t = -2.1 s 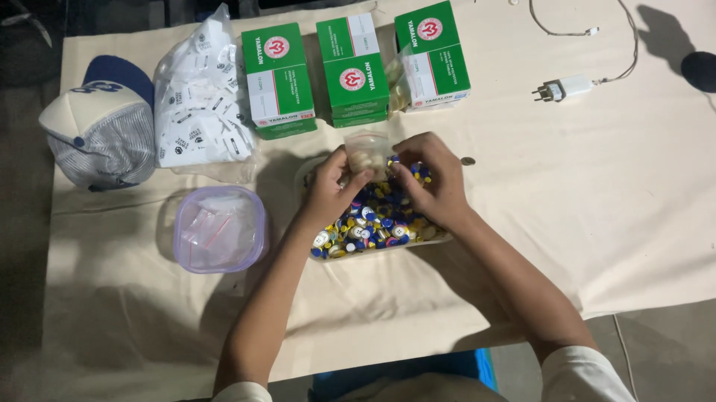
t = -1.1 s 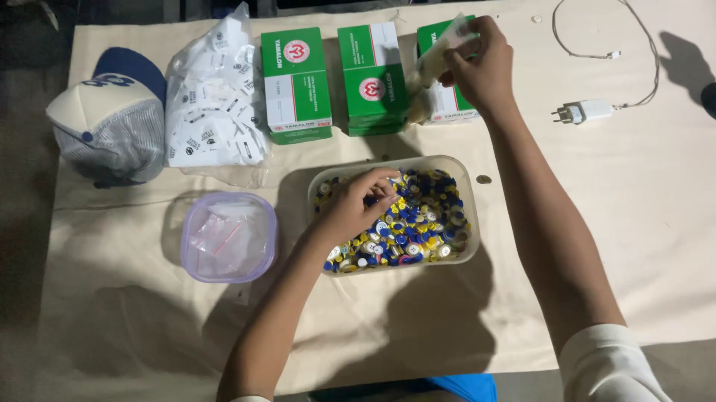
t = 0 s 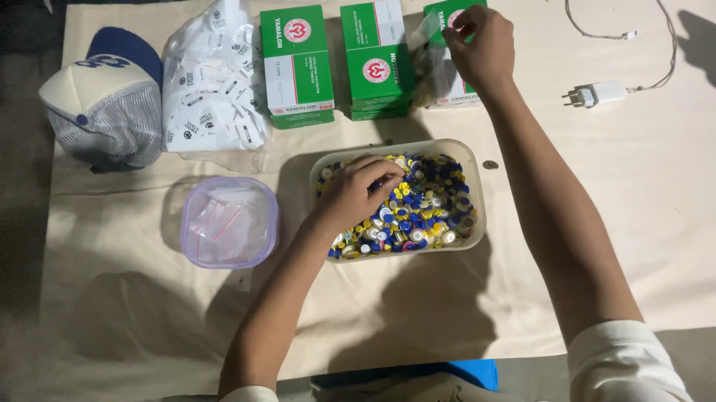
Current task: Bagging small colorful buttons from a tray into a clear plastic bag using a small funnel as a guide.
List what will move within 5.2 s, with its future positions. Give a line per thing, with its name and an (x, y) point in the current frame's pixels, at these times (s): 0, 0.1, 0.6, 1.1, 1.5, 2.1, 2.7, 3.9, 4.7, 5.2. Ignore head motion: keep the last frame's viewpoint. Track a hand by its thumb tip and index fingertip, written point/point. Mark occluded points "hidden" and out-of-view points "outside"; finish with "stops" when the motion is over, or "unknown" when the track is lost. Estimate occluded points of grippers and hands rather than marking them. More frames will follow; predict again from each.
left hand: (395, 178)/(401, 177) (396, 175)/(400, 172) (394, 177)/(397, 180) (394, 181)/(398, 183) (395, 181)/(396, 183) (396, 182)/(396, 183) (392, 182)/(394, 186) (395, 182)/(395, 186) (398, 179)/(404, 161) (410, 197)/(413, 203)
right hand: (449, 32)/(454, 28) (440, 58)/(446, 57) (425, 42)/(425, 24) (434, 25)/(448, 33) (432, 34)/(426, 37) (431, 30)/(426, 29) (433, 27)/(428, 16) (433, 36)/(474, 30) (445, 49)/(452, 51) (400, 195)/(406, 176)

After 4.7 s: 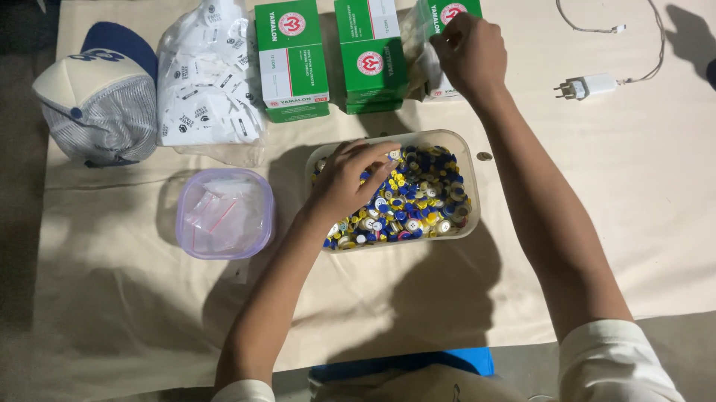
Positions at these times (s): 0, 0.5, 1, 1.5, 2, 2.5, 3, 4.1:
small clear zip bag: hidden hidden hidden hidden hidden hidden (225, 208) (399, 160)
small clear zip bag: hidden hidden hidden hidden hidden hidden (223, 213) (393, 156)
left hand: (392, 165)/(397, 148) (403, 182)/(406, 189) (408, 195)/(407, 208) (410, 198)/(410, 214) (405, 198)/(411, 208) (408, 184)/(412, 191) (229, 219)/(217, 223) (395, 151)/(393, 143)
right hand: (437, 39)/(445, 42) (394, 182)/(400, 163) (396, 196)/(406, 188) (402, 198)/(408, 189) (404, 192)/(412, 184) (406, 181)/(428, 178) (398, 176)/(407, 175) (406, 160)/(399, 140)

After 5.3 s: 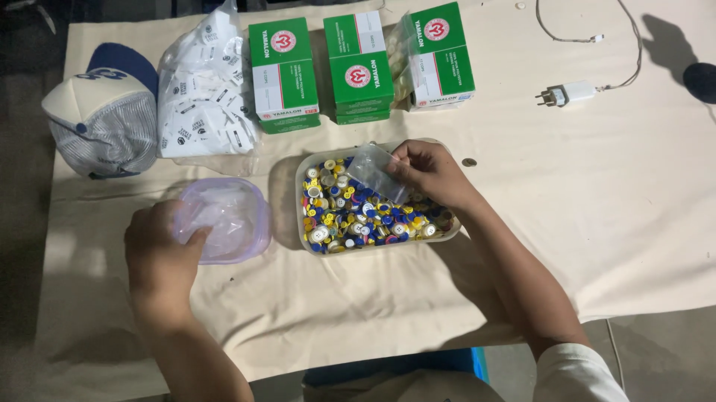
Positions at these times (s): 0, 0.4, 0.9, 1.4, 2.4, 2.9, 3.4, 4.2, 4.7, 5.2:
small clear zip bag: (378, 173) (378, 174) (380, 168) (363, 154) (392, 164) (404, 166) (389, 148) (371, 160) (376, 177) (380, 181)
left hand: (205, 232)/(181, 208) (345, 144)/(347, 138) (385, 162)/(351, 155) (347, 148)/(349, 148) (402, 173)/(392, 175) (410, 177)/(400, 182) (387, 153)/(377, 160) (355, 151)/(351, 149) (393, 200)/(386, 145) (396, 205)/(391, 152)
right hand: (387, 166)/(394, 171) (387, 166)/(387, 164) (387, 164)/(387, 162) (381, 166)/(392, 140) (400, 237)/(386, 217) (405, 236)/(384, 209) (391, 187)/(384, 154) (387, 167)/(388, 161) (384, 177)/(383, 168) (382, 175)/(384, 164)

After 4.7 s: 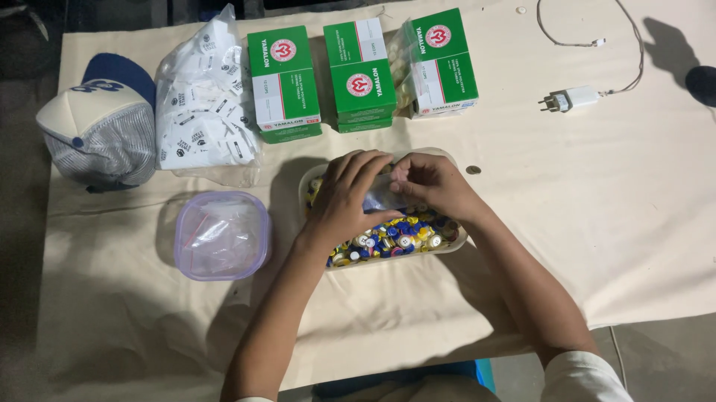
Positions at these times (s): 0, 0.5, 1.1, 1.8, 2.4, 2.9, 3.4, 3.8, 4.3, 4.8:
small clear zip bag: (383, 190) (387, 194) (386, 190) (375, 185) (377, 178) (389, 168) (376, 168) (378, 180) (337, 170) (291, 166)
left hand: (401, 214)/(393, 158) (403, 219)/(398, 165) (398, 209)/(392, 162) (382, 184)/(380, 179) (390, 194)/(387, 156) (376, 179)/(369, 170) (360, 166)/(350, 151) (386, 202)/(382, 163) (336, 163)/(335, 154) (274, 155)/(286, 150)
right hand: (390, 189)/(389, 180) (388, 188)/(390, 176) (396, 179)/(389, 177) (398, 176)/(397, 168) (394, 179)/(395, 174) (405, 160)/(404, 164) (397, 170)/(398, 179) (392, 191)/(383, 194) (396, 171)/(399, 155) (384, 213)/(366, 197)

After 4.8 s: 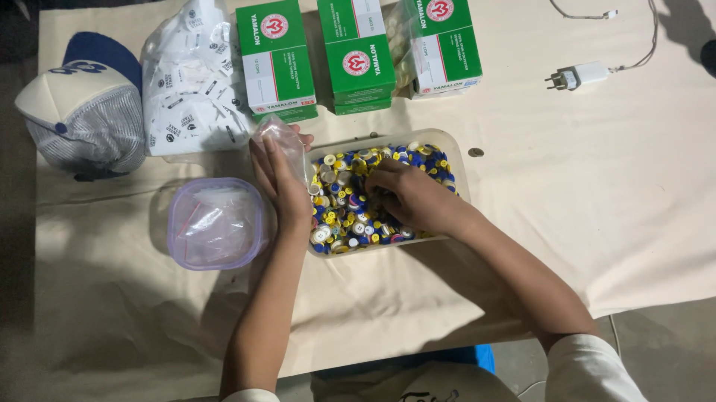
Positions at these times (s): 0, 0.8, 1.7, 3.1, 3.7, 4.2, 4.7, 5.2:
small clear zip bag: (285, 151) (294, 150) (339, 155) (306, 150) (315, 151) (310, 149) (313, 149) (317, 149)
left hand: (266, 138)/(280, 133) (281, 138)/(282, 128) (354, 160)/(339, 136) (290, 141)/(300, 126) (299, 145)/(316, 121) (290, 146)/(310, 114) (295, 145)/(313, 116) (299, 146)/(316, 117)
right hand: (383, 198)/(364, 183) (370, 203)/(377, 188) (403, 181)/(388, 175) (378, 207)/(368, 168) (388, 173)/(371, 167) (421, 169)/(406, 157) (397, 198)/(375, 173) (386, 176)/(375, 168)

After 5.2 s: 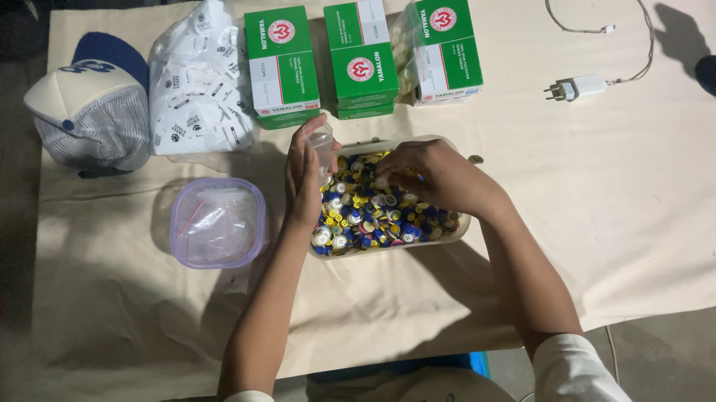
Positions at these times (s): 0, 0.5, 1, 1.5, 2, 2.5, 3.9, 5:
small clear zip bag: (321, 151) (323, 151) (351, 164) (362, 184) (361, 181) (345, 144) (349, 170) (343, 160)
pink button: hidden hidden (401, 154) (384, 168) (368, 180) (363, 156) (355, 173) hidden
left hand: (304, 148)/(320, 120) (306, 147)/(322, 120) (370, 175)/(350, 126) (384, 189)/(359, 170) (381, 190)/(351, 172) (352, 161)/(344, 159) (351, 168)/(330, 173) (351, 174)/(348, 138)
right hand: (388, 179)/(377, 171) (406, 173)/(396, 168) (408, 158)/(394, 148) (400, 156)/(383, 142) (375, 194)/(362, 181) (385, 208)/(384, 184) (406, 174)/(392, 171) (401, 193)/(392, 191)

